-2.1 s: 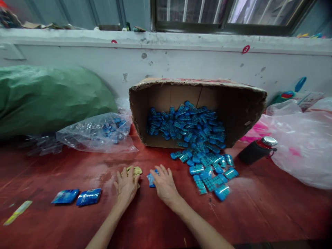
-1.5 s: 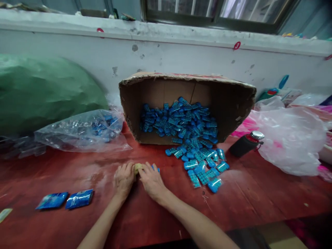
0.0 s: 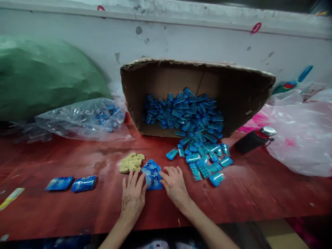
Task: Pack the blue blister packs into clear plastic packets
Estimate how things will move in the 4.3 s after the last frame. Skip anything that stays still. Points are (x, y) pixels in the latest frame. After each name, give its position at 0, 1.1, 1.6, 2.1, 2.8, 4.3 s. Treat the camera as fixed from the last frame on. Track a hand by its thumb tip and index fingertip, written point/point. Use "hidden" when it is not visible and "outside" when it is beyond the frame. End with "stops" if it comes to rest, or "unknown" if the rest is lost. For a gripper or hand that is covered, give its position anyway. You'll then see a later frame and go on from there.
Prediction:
blue printed plastic sleeve: (154, 182) (148, 189) (149, 182) (149, 184) (147, 186) (149, 188)
blue blister pack: (172, 154) (172, 154) (172, 154) (169, 156) (173, 173) (163, 192)
left hand: (145, 185)/(145, 175) (151, 186)/(149, 190) (152, 180)/(153, 184) (147, 182)/(147, 187) (145, 186)/(146, 191) (147, 185)/(148, 191)
right hand: (164, 177)/(160, 172) (153, 188)/(151, 189) (156, 180)/(155, 187) (167, 158)/(169, 154) (172, 176)/(171, 166) (159, 197)/(156, 182)

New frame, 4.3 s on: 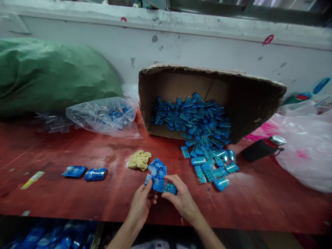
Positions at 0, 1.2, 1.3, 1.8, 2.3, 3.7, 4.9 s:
blue printed plastic sleeve: (156, 183) (156, 186) (156, 186) (158, 189) (160, 187) (155, 190) (157, 190)
blue blister pack: (169, 188) (158, 192) (159, 193) (160, 195) (162, 191) (157, 192) (159, 191)
left hand: (154, 180)/(154, 186) (155, 182)/(159, 181) (155, 183)/(161, 182) (158, 187)/(164, 188) (160, 184)/(166, 184) (162, 189)/(165, 185) (163, 191)/(168, 187)
right hand: (165, 192)/(163, 178) (155, 206)/(161, 174) (156, 208)/(160, 174) (157, 215)/(159, 176) (163, 201)/(163, 173) (161, 205)/(161, 177) (162, 206)/(160, 179)

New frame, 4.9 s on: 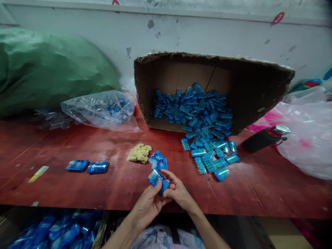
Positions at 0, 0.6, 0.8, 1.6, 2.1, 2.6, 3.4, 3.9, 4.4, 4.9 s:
blue printed plastic sleeve: (158, 181) (105, 171) stops
blue blister pack: (159, 182) (105, 171) stops
left hand: (162, 182)/(168, 178) (132, 156)/(125, 146) (140, 154)/(137, 146) (147, 159)/(143, 149) (179, 157)/(176, 147) (188, 155)/(188, 146) (147, 181)/(145, 172) (154, 173)/(156, 174) (156, 170)/(157, 172) (151, 173)/(152, 177)
right hand: (162, 195)/(160, 171) (144, 163)/(144, 148) (143, 153)/(139, 153) (165, 168)/(164, 157) (194, 159)/(199, 148) (201, 161)/(203, 154) (158, 170)/(156, 168) (159, 173)/(158, 166) (160, 169)/(161, 176) (177, 160)/(174, 152)

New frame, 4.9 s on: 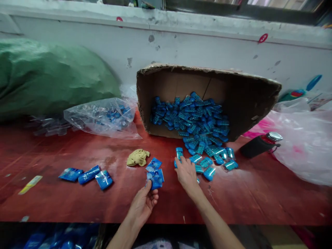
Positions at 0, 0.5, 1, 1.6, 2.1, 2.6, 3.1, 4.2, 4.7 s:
blue printed plastic sleeve: (155, 181) (154, 180) (153, 180) (152, 179) (151, 180) (148, 179) (149, 181) (150, 180) (155, 181)
blue blister pack: (177, 164) (170, 165) (172, 165) (167, 177) (166, 182) (166, 182) (163, 186) (158, 188) (159, 187)
left hand: (151, 181)/(152, 186) (152, 183)/(153, 187) (151, 181)/(153, 187) (149, 179)/(151, 186) (150, 180)/(150, 184) (148, 178)/(148, 181) (148, 179)/(148, 180) (152, 178)/(154, 178) (156, 181)/(161, 179)
right hand: (177, 167)/(175, 159) (169, 165)/(168, 161) (176, 159)/(172, 159) (173, 172)/(173, 171) (170, 179)/(171, 177) (170, 179)/(171, 178) (167, 183)/(168, 183) (159, 191)/(159, 183) (161, 193)/(164, 178)

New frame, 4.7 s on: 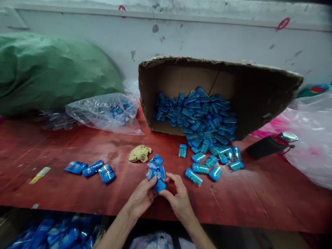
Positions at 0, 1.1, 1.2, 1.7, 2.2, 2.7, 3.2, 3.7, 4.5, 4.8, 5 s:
blue printed plastic sleeve: (156, 178) (157, 180) (156, 181) (108, 152) stops
blue blister pack: (160, 185) (161, 187) (160, 186) (108, 152) stops
blue blister pack: (193, 177) (193, 177) (193, 177) (193, 177) (193, 177) (193, 177) (193, 177) (193, 177) (188, 174) (184, 167) (181, 171)
left hand: (158, 178)/(162, 176) (160, 182)/(168, 181) (158, 183)/(163, 179) (125, 165)/(125, 160) (143, 159)/(144, 151) (145, 175)/(144, 167) (152, 170)/(149, 159) (154, 177)/(155, 177) (151, 177)/(152, 183) (153, 179)/(154, 186) (152, 179)/(153, 186)
right hand: (162, 190)/(165, 175) (163, 193)/(163, 172) (163, 193)/(163, 171) (152, 167)/(152, 154) (152, 166)/(149, 160) (160, 172)/(160, 171) (161, 169)/(159, 169) (160, 176)/(158, 173) (183, 177)/(184, 169) (183, 171)/(182, 163) (182, 166)/(181, 159)

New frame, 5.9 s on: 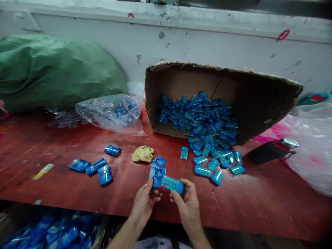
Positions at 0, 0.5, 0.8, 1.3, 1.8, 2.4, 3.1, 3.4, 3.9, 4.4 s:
blue blister pack: (173, 184) (172, 186) (171, 187) (169, 186) (165, 184) (169, 183) (177, 178) (179, 177) (179, 176) hidden
left hand: (153, 178)/(155, 185) (155, 177)/(157, 183) (153, 176)/(154, 178) (151, 174)/(153, 177) (156, 173)/(156, 174) (154, 175)/(154, 175) (158, 178)/(157, 179) (161, 179)/(160, 178) (156, 179)/(155, 183) (153, 177)/(155, 180)
right hand: (174, 190)/(180, 180) (174, 194)/(179, 184) (172, 195)/(177, 185) (171, 192)/(176, 185) (167, 191)/(171, 186) (173, 188)/(175, 186) (180, 181)/(180, 175) (165, 184)/(164, 178) (177, 181)/(177, 171) unknown

